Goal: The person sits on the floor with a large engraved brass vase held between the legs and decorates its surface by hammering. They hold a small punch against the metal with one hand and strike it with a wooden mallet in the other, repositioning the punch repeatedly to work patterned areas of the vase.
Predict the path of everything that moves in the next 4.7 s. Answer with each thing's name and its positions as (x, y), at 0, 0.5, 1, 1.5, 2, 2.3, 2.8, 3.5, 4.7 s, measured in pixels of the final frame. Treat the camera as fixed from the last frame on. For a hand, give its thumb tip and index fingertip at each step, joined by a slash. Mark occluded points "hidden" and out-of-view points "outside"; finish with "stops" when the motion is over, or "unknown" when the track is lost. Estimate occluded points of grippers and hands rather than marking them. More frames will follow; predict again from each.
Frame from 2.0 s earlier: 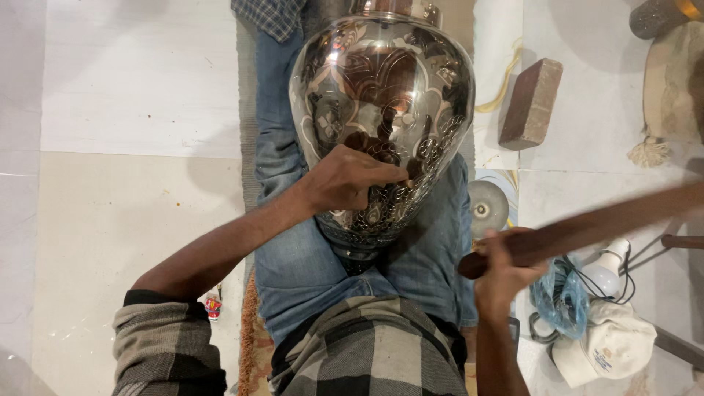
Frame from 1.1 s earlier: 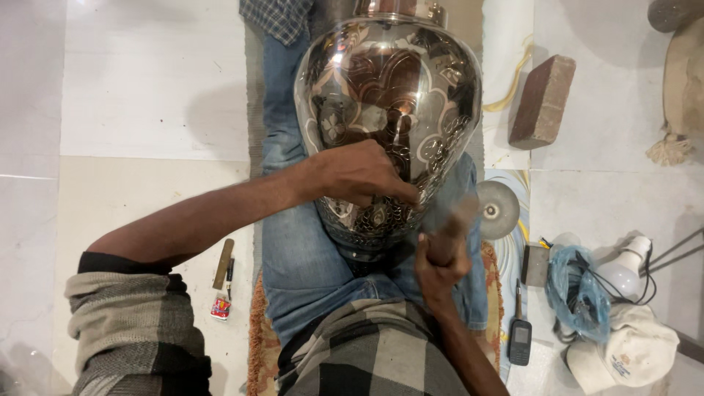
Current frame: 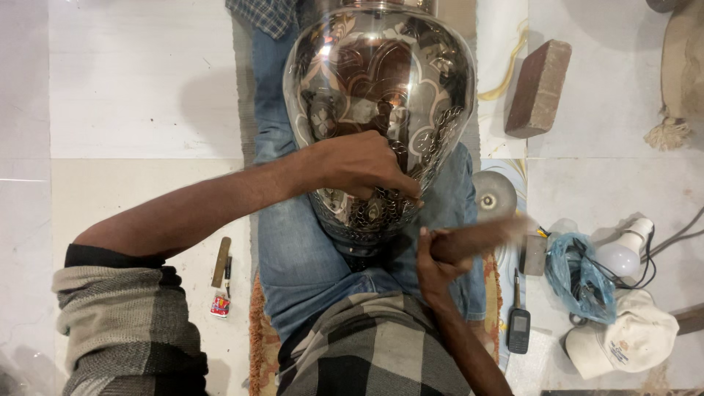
wooden mallet stick: (481, 236) (478, 204) (405, 148) (361, 170) (375, 166) (433, 153) (457, 184) (433, 220) (444, 210)
small metal punch: (419, 202) (401, 179) (369, 168) (384, 172) (399, 175) (407, 177) (419, 189) hidden (422, 196)
left hand: (376, 184)/(418, 192) (364, 182)/(396, 169) (355, 169)/(361, 155) (362, 185)/(367, 182) (370, 183)/(389, 171) (371, 195)/(398, 169) (377, 184)/(419, 183) (377, 192)/(418, 200) (382, 177)/(420, 186)
right hand: (429, 223)/(435, 227) (422, 231)/(436, 225) (423, 201)/(434, 183) (438, 181)/(430, 166) (455, 192)/(447, 164) (453, 198)/(465, 180) (437, 222)/(452, 216) (416, 227)/(434, 228) (405, 240)/(420, 237)

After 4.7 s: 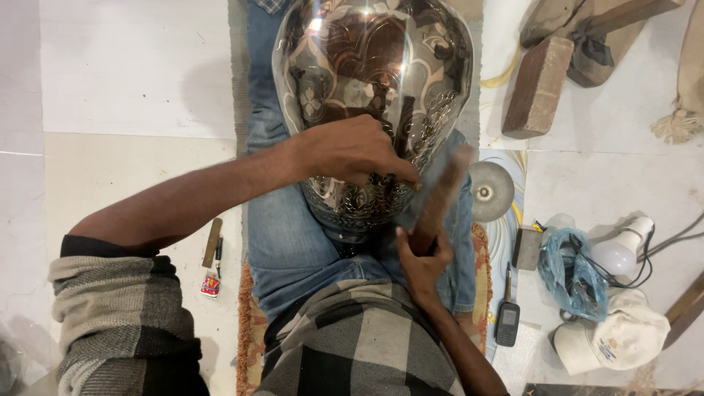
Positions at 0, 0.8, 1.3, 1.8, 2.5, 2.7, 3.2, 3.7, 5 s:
wooden mallet stick: (440, 200) (479, 210) (430, 165) (328, 146) (374, 135) (388, 147) (457, 171) (429, 189) (433, 205)
small metal punch: (417, 185) (412, 179) (365, 153) hidden hidden hidden (407, 175) hidden (416, 178)
left hand: (377, 164)/(415, 174) (369, 170)/(410, 167) (354, 157)/(359, 142) (361, 172)/(356, 158) (357, 175)/(373, 158) (363, 180)/(382, 165) (366, 177)/(411, 169) (367, 176)/(414, 186) (371, 164)/(415, 172)
right hand: (399, 228)/(415, 227) (438, 219)/(456, 220) (414, 222)/(427, 203) (419, 192)/(417, 151) (435, 190)/(440, 156) (443, 198)/(445, 171) (431, 215)/(446, 197) (404, 222)/(415, 217) (397, 238)/(411, 229)

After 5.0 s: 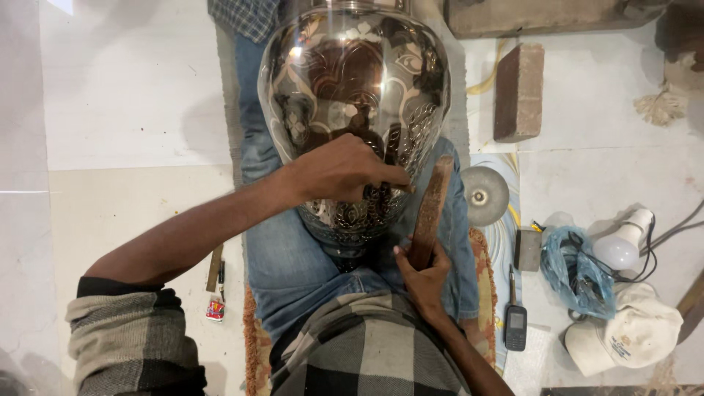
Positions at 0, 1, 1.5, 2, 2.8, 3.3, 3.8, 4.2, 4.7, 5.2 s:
wooden mallet stick: (431, 212) (462, 188) (411, 177) (372, 148) (378, 156) (421, 168) (474, 237) (429, 212) (448, 220) (491, 201)
small metal punch: (409, 188) (402, 183) (372, 172) (351, 178) (379, 181) (396, 182) (398, 204) (402, 160) (410, 191) (403, 179)
left hand: (364, 178)/(407, 182) (363, 186)/(401, 174) (356, 188)/(370, 167) (340, 180)/(343, 167) (347, 192)/(365, 173) (356, 194)/(392, 178) (355, 191)/(396, 196) (369, 173)/(400, 157) (375, 175)/(415, 185) (360, 182)/(404, 171)
right hand: (398, 248)/(411, 238) (437, 227)/(447, 213) (441, 233)/(450, 210) (413, 211)/(420, 187) (444, 211)/(445, 181) (428, 231)/(437, 214) (421, 229)/(429, 233) (395, 250)/(409, 238) (408, 251)/(421, 242) (437, 228)/(448, 223)

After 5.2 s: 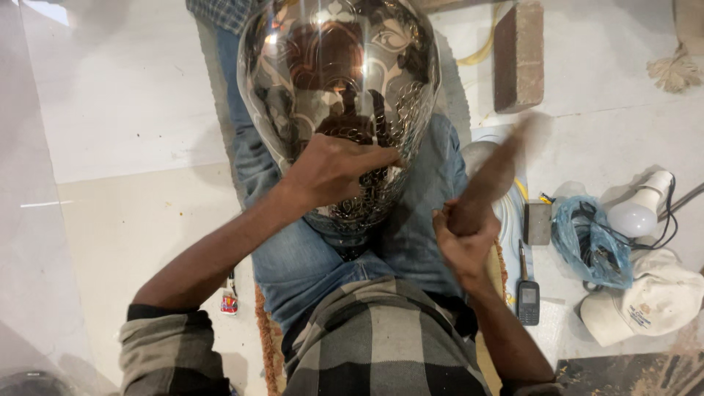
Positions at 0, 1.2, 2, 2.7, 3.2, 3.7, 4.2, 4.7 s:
wooden mallet stick: (495, 176) (335, 169) (427, 142) (407, 165) (432, 190) (469, 186) (467, 147) (369, 131)
small metal punch: (399, 162) hidden (391, 153) (394, 149) (396, 145) (407, 159) (398, 150) hidden
left hand: (357, 169)/(399, 154) (360, 172)/(353, 169) (354, 173)/(380, 153) (352, 181)/(384, 168) (360, 159)/(393, 138) (358, 157)/(401, 154) (355, 163)/(390, 143) (343, 156)/(361, 142)
right hand: (440, 208)/(451, 203) (429, 195)/(424, 167) (440, 191)/(443, 170) (434, 227)/(444, 202) (406, 236)/(418, 224) (426, 221)/(439, 212) (441, 192)/(451, 182) (440, 182)/(447, 153)

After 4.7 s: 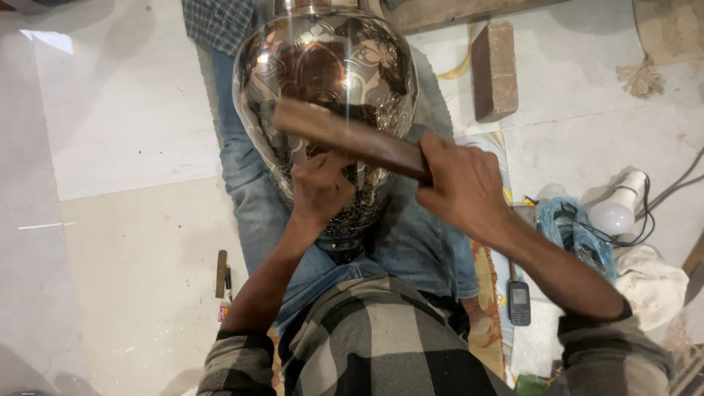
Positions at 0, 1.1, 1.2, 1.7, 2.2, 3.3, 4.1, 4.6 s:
wooden mallet stick: (357, 141) (309, 165) (353, 160) (368, 137) (395, 153) (458, 206) (380, 123) (337, 158)
small metal punch: hidden hidden hidden hidden (375, 165) (391, 171) (358, 152) hidden
left hand: (334, 166)/(351, 151) (338, 176)/(328, 169) (329, 177)/(329, 165) (335, 172)/(352, 148) (342, 180)/(377, 159) (341, 165)/(387, 164) (334, 176)/(346, 143) (334, 171)/(325, 162)
right hand: (427, 187)/(432, 159) (402, 173)/(396, 152) (420, 172)/(416, 152) (421, 188)/(428, 161) (424, 204)/(426, 179) (416, 228)/(426, 224) (426, 172)/(434, 143) (412, 190)/(409, 159)

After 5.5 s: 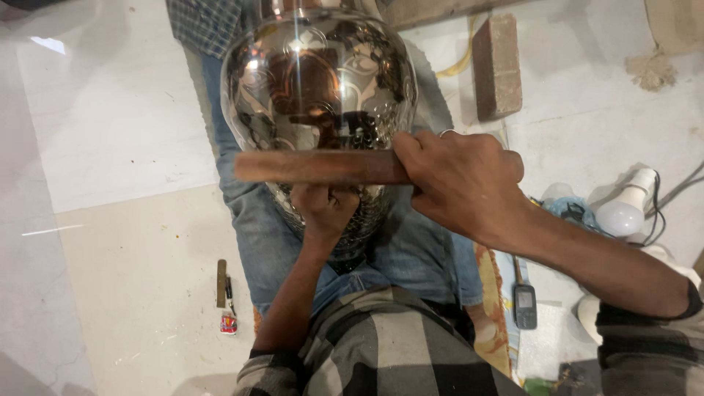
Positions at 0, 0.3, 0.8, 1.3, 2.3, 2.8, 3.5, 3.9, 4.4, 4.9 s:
wooden mallet stick: (368, 167) (336, 154) (354, 125) (403, 141) (475, 196) (414, 161) (347, 139) (370, 162) (300, 147) (307, 159)
small metal punch: hidden hidden hidden (342, 152) (397, 168) (386, 155) hidden hidden hidden hidden
left hand: (337, 181)/(343, 171) (337, 183)/(348, 163) (336, 177)/(350, 151) (328, 158)/(338, 152) (354, 158)/(397, 163) (343, 168)/(383, 152) (331, 170)/(334, 147) (329, 171)/(334, 164) (327, 171)/(316, 155) (336, 170)/(337, 158)
right hand: (428, 185)/(420, 159) (418, 185)/(413, 156) (415, 179)/(412, 143) (411, 199)/(416, 181) (416, 217)/(427, 216) (421, 209)/(434, 198) (422, 167)/(424, 139) (421, 170)/(418, 157) (400, 177)/(391, 145) (395, 161)/(395, 145)

